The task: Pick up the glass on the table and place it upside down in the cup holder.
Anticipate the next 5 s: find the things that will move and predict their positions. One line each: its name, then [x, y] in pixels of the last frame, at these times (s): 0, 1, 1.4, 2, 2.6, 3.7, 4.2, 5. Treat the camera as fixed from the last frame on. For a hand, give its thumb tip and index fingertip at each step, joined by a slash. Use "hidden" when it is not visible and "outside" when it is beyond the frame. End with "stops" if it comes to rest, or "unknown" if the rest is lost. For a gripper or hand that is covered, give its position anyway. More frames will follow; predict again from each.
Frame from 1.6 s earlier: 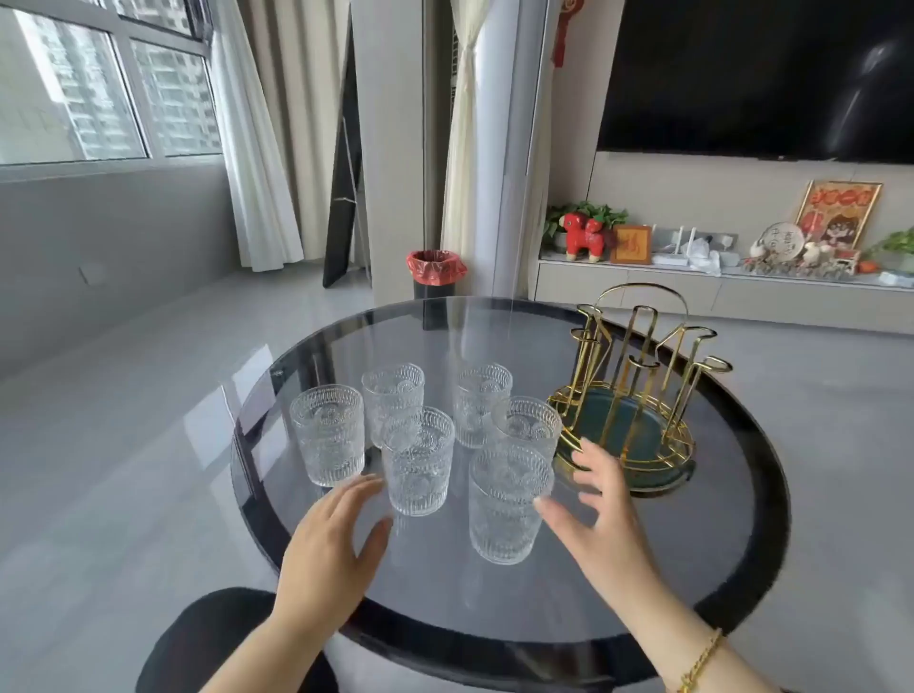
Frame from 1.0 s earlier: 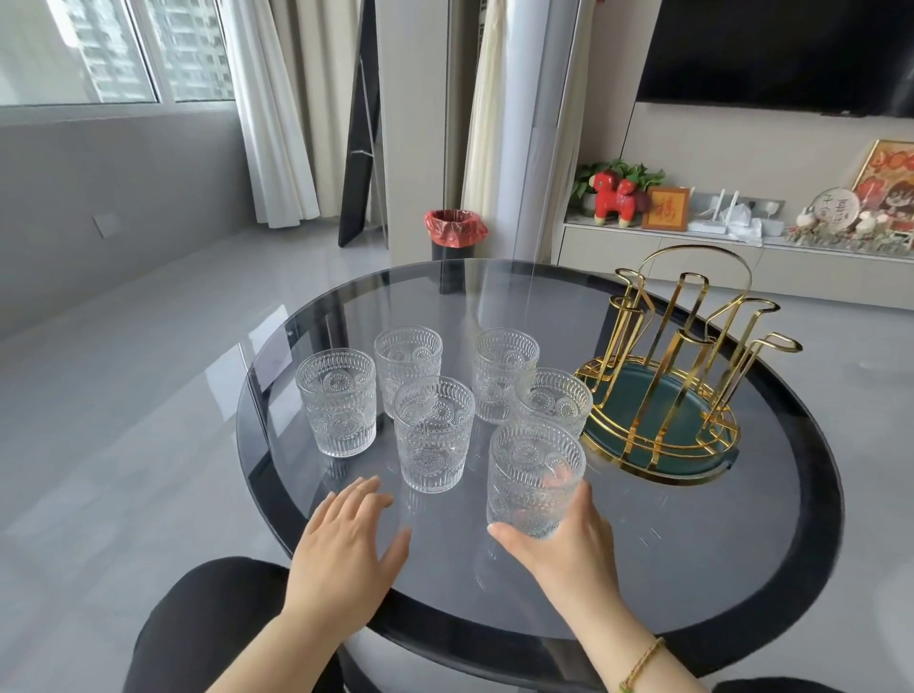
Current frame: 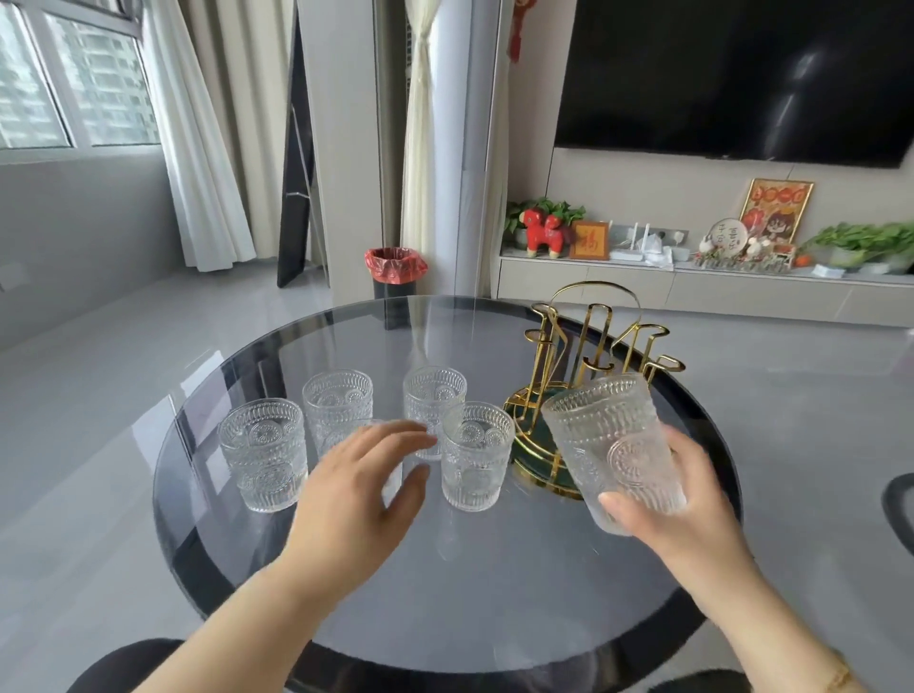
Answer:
clear patterned glass tumbler: [614, 454] [663, 369] [650, 394] [655, 395] [634, 397] stops
clear patterned glass tumbler: [476, 456] [476, 456] [476, 456] [476, 456] [476, 456] [496, 448] [683, 418] [709, 278]
left hand: [428, 460]/[434, 446] [543, 374]/[558, 325] [541, 375]/[559, 325] [565, 376]/[562, 328] [453, 576]/[466, 541] [462, 658]/[465, 601] [539, 434]/[547, 382] [607, 397]/[610, 344]
right hand: [600, 513]/[628, 429] [647, 363]/[673, 305] [624, 384]/[643, 329] [645, 372]/[669, 312] [479, 504]/[509, 443] [469, 491]/[506, 435] [684, 477]/[701, 386] [696, 273]/[746, 221]

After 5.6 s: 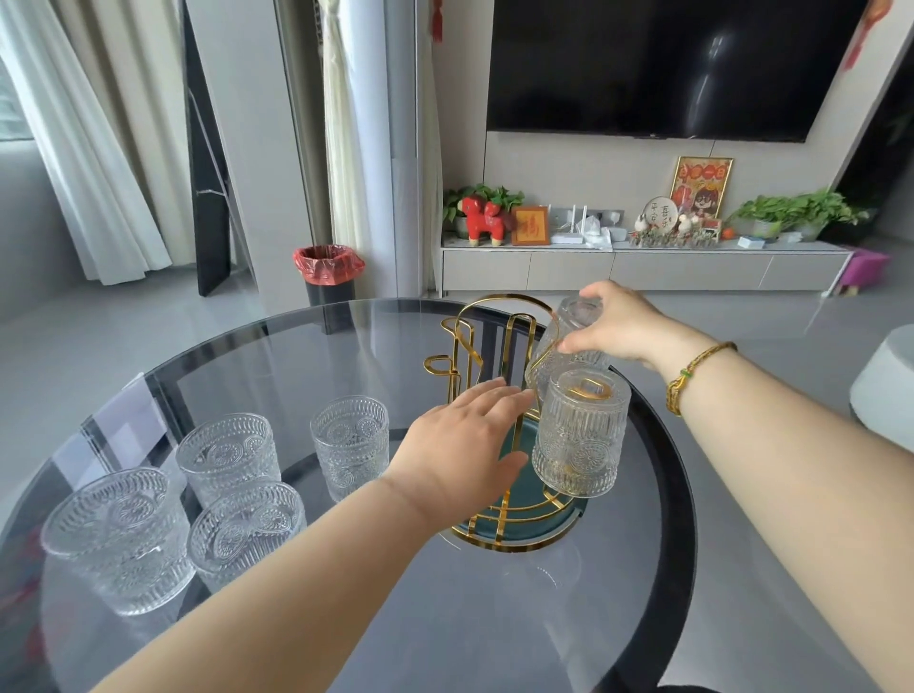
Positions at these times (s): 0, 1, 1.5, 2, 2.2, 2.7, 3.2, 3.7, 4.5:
clear patterned glass tumbler: [247, 536] [247, 536] [247, 536] [247, 536] [247, 536] [261, 549] [281, 571] [494, 486] [520, 347]
left hand: [528, 436]/[537, 369] [534, 439]/[540, 364] [534, 439]/[527, 353] [262, 667]/[286, 649] [221, 687]/[220, 660] [246, 666]/[221, 615] [240, 660]/[220, 594] [353, 605]/[343, 550] [373, 591]/[364, 542]
right hand: [549, 346]/[574, 291] [538, 352]/[569, 319] [581, 312]/[591, 290] [356, 544]/[358, 501] [256, 638]/[311, 516] [228, 623]/[290, 522] [255, 644]/[280, 546] [511, 552]/[523, 446] [501, 340]/[516, 254]

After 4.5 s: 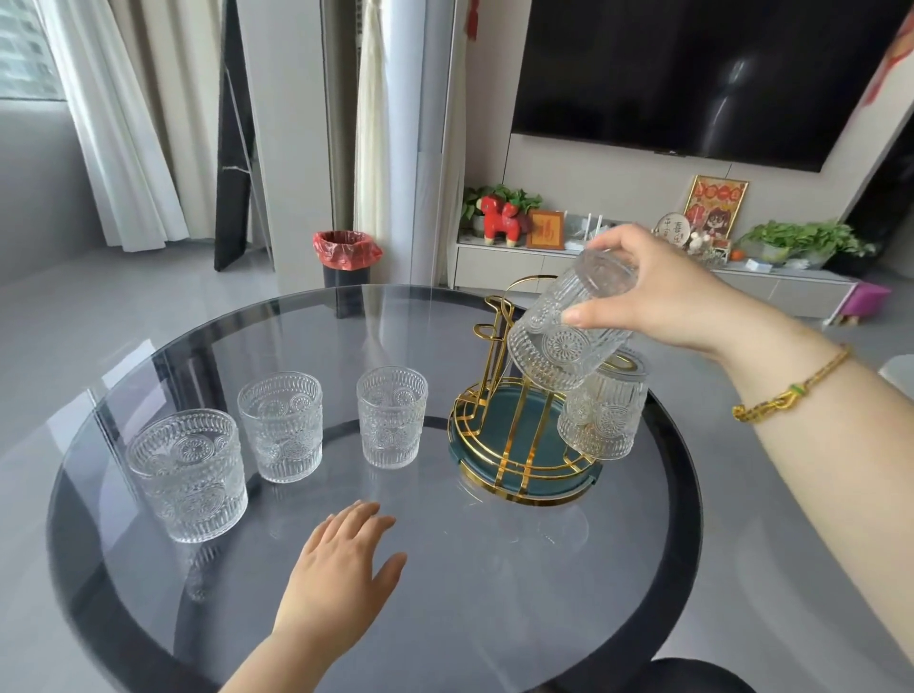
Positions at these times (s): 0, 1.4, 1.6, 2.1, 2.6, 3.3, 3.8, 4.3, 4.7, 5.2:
clear patterned glass tumbler: [571, 323] [530, 400] stops
clear patterned glass tumbler: [391, 417] [391, 417] [391, 417] [391, 417] [393, 409] [399, 404] [484, 279] [487, 296] [475, 347] [471, 365]
left hand: [408, 538]/[399, 496] [393, 605]/[387, 551] [392, 565]/[388, 522] [353, 539]/[346, 503] [349, 587]/[342, 542] [357, 531]/[349, 497] [362, 526]/[357, 493] [359, 530]/[351, 499] [360, 581]/[352, 538] [359, 574]/[349, 531]
right hand: [555, 315]/[571, 242] [502, 388]/[513, 321] [497, 368]/[508, 304] [370, 456]/[410, 391] [361, 446]/[404, 405] [391, 448]/[422, 387] [468, 283]/[497, 218] [463, 286]/[483, 220] [451, 341]/[473, 281] [446, 355]/[465, 301]

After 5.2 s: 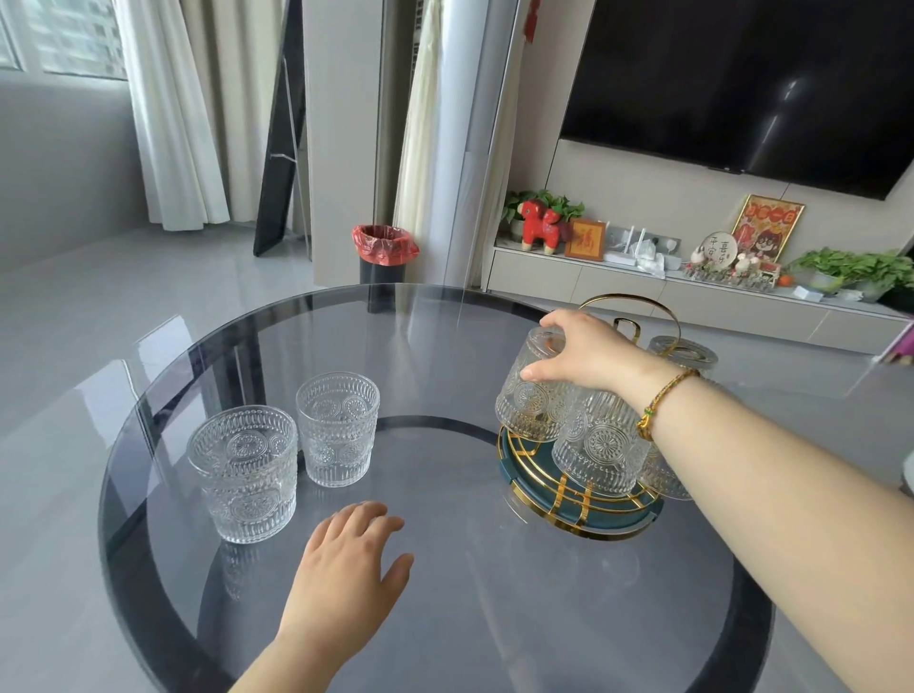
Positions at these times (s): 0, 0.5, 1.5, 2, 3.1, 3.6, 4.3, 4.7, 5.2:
clear patterned glass tumbler: [338, 429] [338, 429] [341, 425] [365, 418] [675, 235] [649, 290] [620, 342] stops
left hand: [405, 594]/[398, 548] [399, 597]/[394, 552] [342, 609]/[332, 562] [341, 612]/[333, 563] [532, 516]/[533, 467] [534, 524]/[538, 476] [538, 577]/[540, 520] [529, 581]/[530, 521] [466, 638]/[465, 576]
right hand: [514, 372]/[534, 315] [522, 366]/[543, 312] [313, 486]/[366, 408] [335, 462]/[373, 416] [663, 237]/[715, 199] [634, 278]/[664, 238] [597, 342]/[606, 303] [603, 332]/[617, 300] [616, 275]/[608, 265]

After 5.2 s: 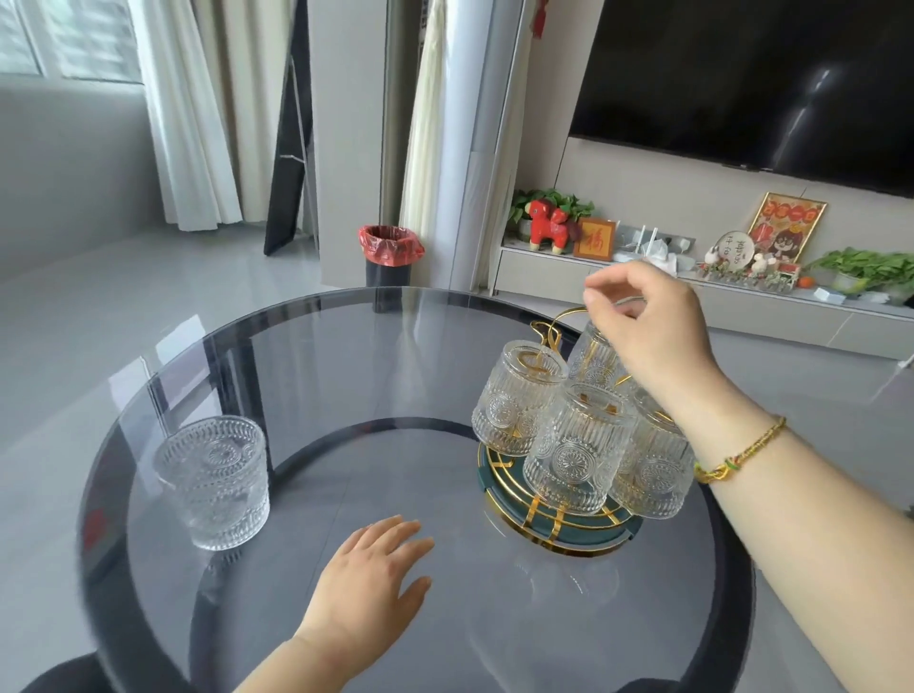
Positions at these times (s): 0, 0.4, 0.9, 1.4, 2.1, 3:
clear patterned glass tumbler: [216, 481] [216, 481] [229, 474] [272, 451] [553, 270] [551, 302]
left hand: [429, 653]/[431, 590] [190, 626]/[183, 619] [178, 592]/[148, 528] [216, 564]/[187, 508] [402, 485]/[384, 449] [401, 481]/[385, 446]
right hand: [582, 291]/[575, 281] [303, 445]/[308, 418] [181, 540]/[249, 463] [251, 497]/[274, 442] [550, 285]/[591, 231] [529, 294]/[558, 253]

